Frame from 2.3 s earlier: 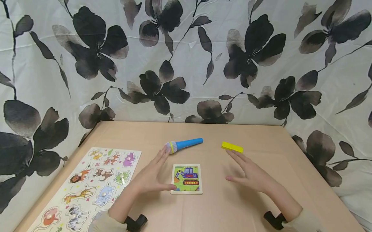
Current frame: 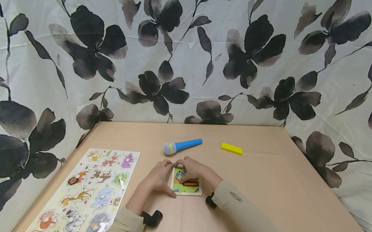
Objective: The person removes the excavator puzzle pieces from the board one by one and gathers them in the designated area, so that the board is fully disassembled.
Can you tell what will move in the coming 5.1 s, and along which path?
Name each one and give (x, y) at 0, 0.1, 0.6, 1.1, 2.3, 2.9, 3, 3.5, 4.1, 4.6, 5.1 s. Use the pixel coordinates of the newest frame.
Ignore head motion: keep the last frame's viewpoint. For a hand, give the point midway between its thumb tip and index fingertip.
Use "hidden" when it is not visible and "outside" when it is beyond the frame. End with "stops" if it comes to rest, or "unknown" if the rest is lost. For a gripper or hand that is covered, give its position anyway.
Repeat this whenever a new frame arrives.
green puzzle piece with excavator arm: (178, 172) (178, 172) (178, 172) (178, 172) (178, 172) (178, 172) (178, 172) (179, 171) (179, 171) (183, 169) (196, 168)
right hand: (175, 176) (175, 176) (178, 177) (178, 178) (178, 178) (178, 177) (178, 177) (176, 173) (177, 172) (182, 170) (194, 169)

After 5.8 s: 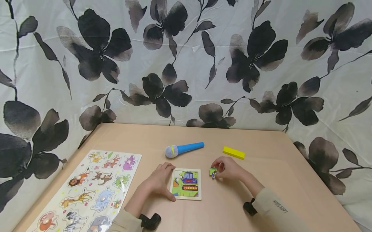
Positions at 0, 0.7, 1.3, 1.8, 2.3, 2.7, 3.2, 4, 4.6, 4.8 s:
right hand: (213, 173) (216, 174) (215, 172) (207, 172) (195, 174) (187, 176) (183, 178) stops

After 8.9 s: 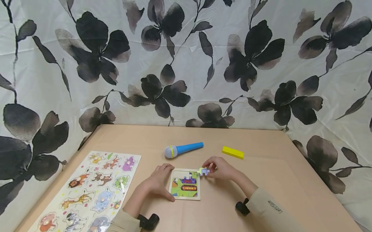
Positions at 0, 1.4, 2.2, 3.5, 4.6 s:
puzzle piece with blue excavator cab: (204, 171) (232, 173) (232, 174) hidden (232, 174)
right hand: (203, 173) (233, 175) (233, 175) (197, 173) (189, 181)

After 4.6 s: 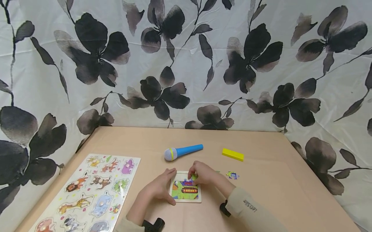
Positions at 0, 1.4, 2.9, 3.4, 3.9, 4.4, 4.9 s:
green and purple corner puzzle piece: (195, 177) (195, 176) (245, 174) (249, 176) stops
right hand: (190, 183) (192, 178) (245, 176) (249, 179) (248, 180) (248, 179) (242, 177)

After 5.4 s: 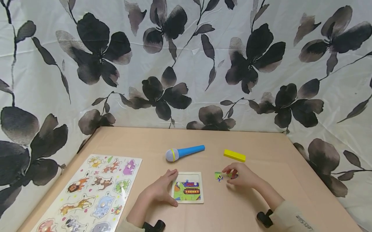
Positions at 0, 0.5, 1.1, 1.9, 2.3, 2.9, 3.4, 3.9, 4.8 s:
green puzzle piece with orange bucket: (178, 186) (178, 186) (178, 186) (178, 186) (178, 186) (178, 186) (179, 186) (183, 187) (204, 183)
right hand: (224, 178) (203, 181) (186, 185) (178, 189) (179, 189) (180, 188) (180, 187) (184, 187) (205, 185)

